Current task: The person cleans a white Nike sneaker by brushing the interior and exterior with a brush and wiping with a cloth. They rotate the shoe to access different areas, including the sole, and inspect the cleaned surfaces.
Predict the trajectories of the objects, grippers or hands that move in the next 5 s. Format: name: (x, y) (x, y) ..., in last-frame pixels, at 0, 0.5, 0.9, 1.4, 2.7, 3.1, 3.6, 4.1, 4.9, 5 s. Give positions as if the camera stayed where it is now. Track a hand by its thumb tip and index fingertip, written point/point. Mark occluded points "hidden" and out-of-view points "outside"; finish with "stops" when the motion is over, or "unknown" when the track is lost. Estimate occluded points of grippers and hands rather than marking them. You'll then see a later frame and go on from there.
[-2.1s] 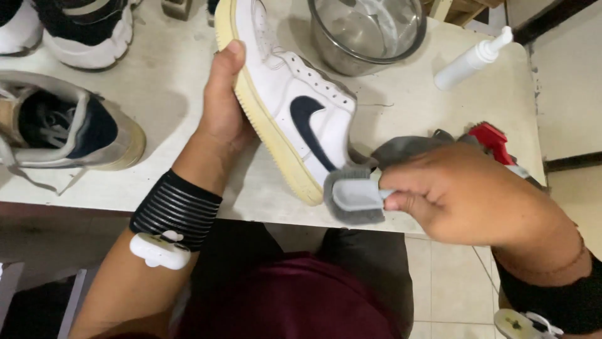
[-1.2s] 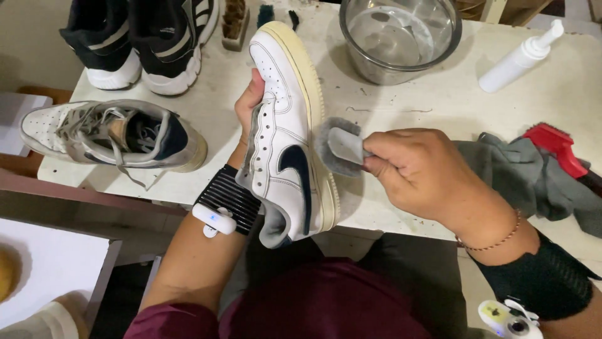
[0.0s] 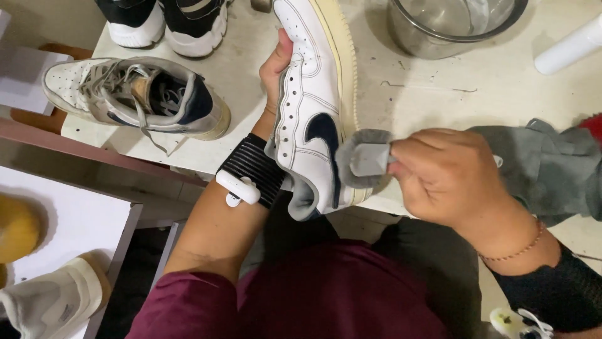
white Nike sneaker without laces: (315, 105) (318, 101) (322, 105) (319, 108) (328, 106) (335, 108) (328, 113) (334, 102) (372, 98) (390, 106)
grey long-handled brush: (384, 158) (370, 131) (396, 121) (532, 77) (529, 93) stops
left hand: (285, 32)/(319, 20) (284, 31)/(324, 25) (288, 31)/(320, 23) (285, 28)/(320, 16) (293, 27)/(322, 19) (296, 31)/(316, 25) (292, 29)/(314, 34) (291, 23)/(326, 24) (324, 27)/(325, 14) (325, 31)/(305, 53)
right hand: (399, 155)/(417, 173) (392, 141)/(403, 155) (404, 134)/(432, 157) (535, 88)/(537, 78) (344, 172)/(346, 178) (396, 215)/(393, 211) (453, 269)/(413, 275) (416, 204)/(409, 205) (413, 193)/(446, 115) (444, 192)/(472, 115)

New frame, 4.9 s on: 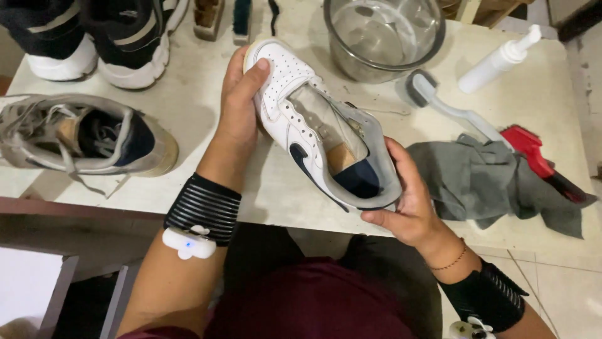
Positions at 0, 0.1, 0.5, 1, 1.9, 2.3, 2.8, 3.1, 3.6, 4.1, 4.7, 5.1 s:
white Nike sneaker without laces: (318, 127) (336, 133) (350, 151) (375, 127) (381, 138) (378, 143) (376, 141) (379, 142) (377, 151) (378, 154) (380, 150) (370, 156)
left hand: (266, 62)/(266, 48) (268, 64)/(250, 85) (289, 83)/(301, 90) (317, 127)/(322, 98) (389, 174)/(369, 93) (365, 141)/(367, 96) (387, 161)/(367, 129) (395, 147)/(367, 137) (377, 159)/(360, 150) (336, 143)/(352, 131) (323, 188)/(346, 130) (322, 194)/(327, 170)
right hand: (365, 215)/(386, 139) (392, 210)/(408, 138) (415, 193)/(433, 137) (460, 139)/(448, 120) (452, 147)/(445, 122) (455, 151)/(445, 121) (454, 151)/(447, 121) (453, 151)/(447, 122) (432, 170)/(441, 127) (436, 171)/(438, 128) (440, 172)/(437, 128) (430, 177)/(436, 130)

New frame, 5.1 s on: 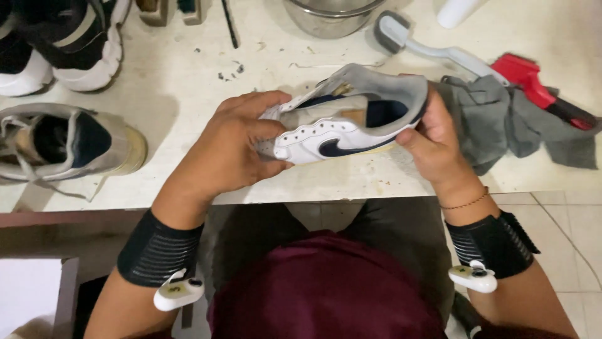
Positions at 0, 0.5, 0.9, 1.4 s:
left hand: (291, 168)/(290, 143) (292, 179)/(293, 168) (305, 171)/(270, 180) (300, 182)/(307, 151)
right hand: (401, 132)/(405, 79) (390, 119)/(395, 75) (415, 95)/(409, 75) (462, 61)/(442, 51)

